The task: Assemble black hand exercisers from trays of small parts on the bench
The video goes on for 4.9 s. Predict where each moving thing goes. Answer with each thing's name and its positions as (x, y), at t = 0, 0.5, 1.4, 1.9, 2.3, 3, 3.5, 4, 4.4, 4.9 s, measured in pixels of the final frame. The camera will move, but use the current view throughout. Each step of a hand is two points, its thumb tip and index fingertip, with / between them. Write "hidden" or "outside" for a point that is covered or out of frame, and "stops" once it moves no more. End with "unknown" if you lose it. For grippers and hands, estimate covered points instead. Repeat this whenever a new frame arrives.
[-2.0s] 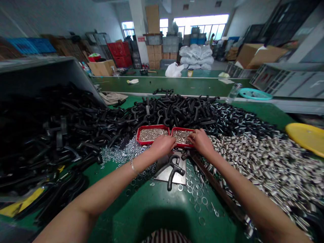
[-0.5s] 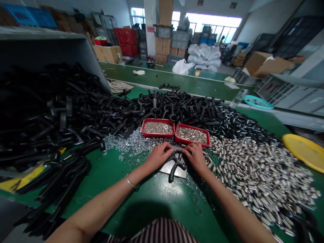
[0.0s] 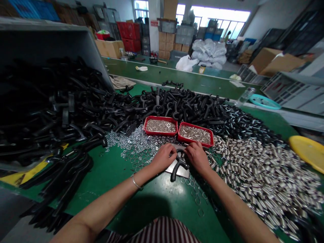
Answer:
wooden-handled hammer: (213, 175) (211, 172) (202, 169) (244, 180) (234, 174) stops
red-handled hook tool: hidden hidden (202, 155) (202, 155) (199, 153) (188, 140) (187, 143) (189, 132) (195, 155) (195, 155)
left hand: (175, 153)/(176, 155) (177, 154)/(177, 156) (179, 168)/(178, 148) (171, 154)/(172, 146) (174, 159)/(177, 151) (174, 159)/(173, 151) (174, 159)/(173, 151) (175, 159)/(173, 152) (160, 127)/(161, 128) (156, 123)/(156, 125)
right hand: (185, 150)/(185, 152) (201, 163)/(206, 163) (197, 169)/(196, 170) (233, 156)/(233, 155) (197, 153)/(200, 154) (184, 141)/(185, 143) (182, 145)/(184, 145) (188, 134)/(183, 142) (198, 144)/(198, 143) (167, 127)/(167, 128)

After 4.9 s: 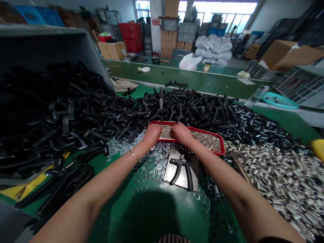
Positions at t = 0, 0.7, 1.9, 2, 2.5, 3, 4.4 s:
wooden-handled hammer: (243, 173) (243, 173) (243, 173) (243, 173) (250, 192) hidden (227, 203)
left hand: (160, 129)/(160, 130) (184, 163)/(182, 163) (177, 164)/(179, 161) (176, 164)/(179, 162) (162, 133)/(162, 134) (160, 130)/(159, 130) (186, 171)/(188, 166)
right hand: (172, 133)/(172, 133) (185, 138)/(186, 138) (183, 163)/(183, 164) (184, 164)/(183, 165) (226, 170)/(225, 166) unknown

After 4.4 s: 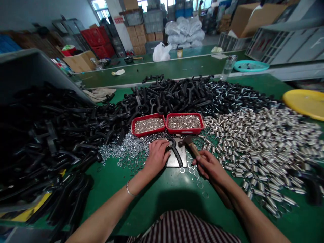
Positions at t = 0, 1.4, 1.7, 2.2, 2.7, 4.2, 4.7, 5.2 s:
wooden-handled hammer: (204, 165) (206, 166) (207, 167) (196, 160) (187, 159) (201, 163) (202, 164) (197, 143)
left hand: (171, 152)/(171, 147) (176, 157)/(176, 158) (175, 155)/(176, 157) (156, 152)/(154, 152) (149, 146)/(147, 143) (166, 139)/(166, 133) (169, 141)/(171, 140) (164, 151)/(165, 148)
right hand: (198, 157)/(199, 158) (200, 156)/(200, 158) (200, 157)/(200, 158) (192, 157)/(189, 153) (182, 155)/(182, 155) (193, 153)/(193, 159) (194, 155)/(194, 162) (187, 143)/(185, 142)

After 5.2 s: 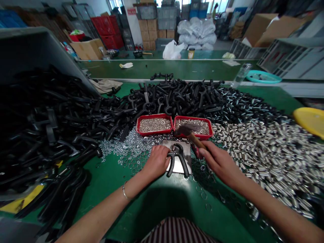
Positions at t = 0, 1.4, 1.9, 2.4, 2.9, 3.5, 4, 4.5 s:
black hand exerciser: (177, 156) (184, 158) (183, 168) (180, 175) (184, 186) (185, 189) (169, 197) (167, 224)
wooden-handled hammer: (208, 153) hidden (251, 177) stops
left hand: (169, 155)/(171, 152) (185, 167)/(175, 161) (179, 176)/(175, 177) (173, 185)/(170, 184) (174, 196)/(174, 191) (177, 197)/(176, 196) (160, 214)/(157, 210) (156, 242)/(153, 235)

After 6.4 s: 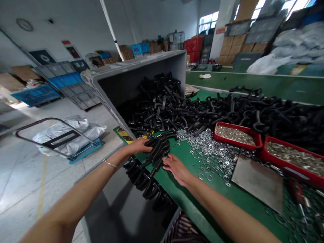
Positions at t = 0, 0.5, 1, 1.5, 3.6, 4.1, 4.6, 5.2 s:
stack of black hand exercisers: (157, 150) (153, 157) (155, 154) (174, 169) (185, 181) (140, 199) (155, 217) (160, 215)
left hand: (154, 149)/(153, 147) (149, 160)/(147, 159) (156, 158)/(153, 165) (178, 187)/(179, 180) (190, 201)/(195, 188) unknown
right hand: (163, 158)/(164, 156) (157, 172)/(158, 162) (163, 154)/(163, 147) (180, 147)/(172, 153) (201, 162)/(189, 163) (158, 180)/(148, 181) (164, 223)/(164, 226) (156, 235)/(159, 235)

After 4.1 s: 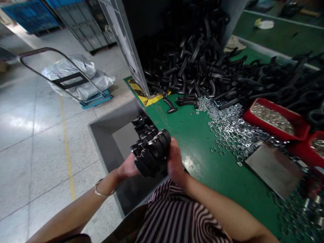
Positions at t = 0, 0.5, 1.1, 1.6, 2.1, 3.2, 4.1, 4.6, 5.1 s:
stack of black hand exercisers: (152, 153) (157, 167) (162, 167) (173, 173) hidden hidden hidden hidden hidden
black plastic handle piece: (170, 106) (170, 106) (170, 106) (170, 106) (192, 107) (244, 123) (285, 156) (295, 158) (317, 185)
right hand: (173, 141)/(160, 140) (165, 173)/(164, 175) (158, 179)/(159, 179) (197, 186)/(187, 179) outside/(303, 229) outside outside outside outside

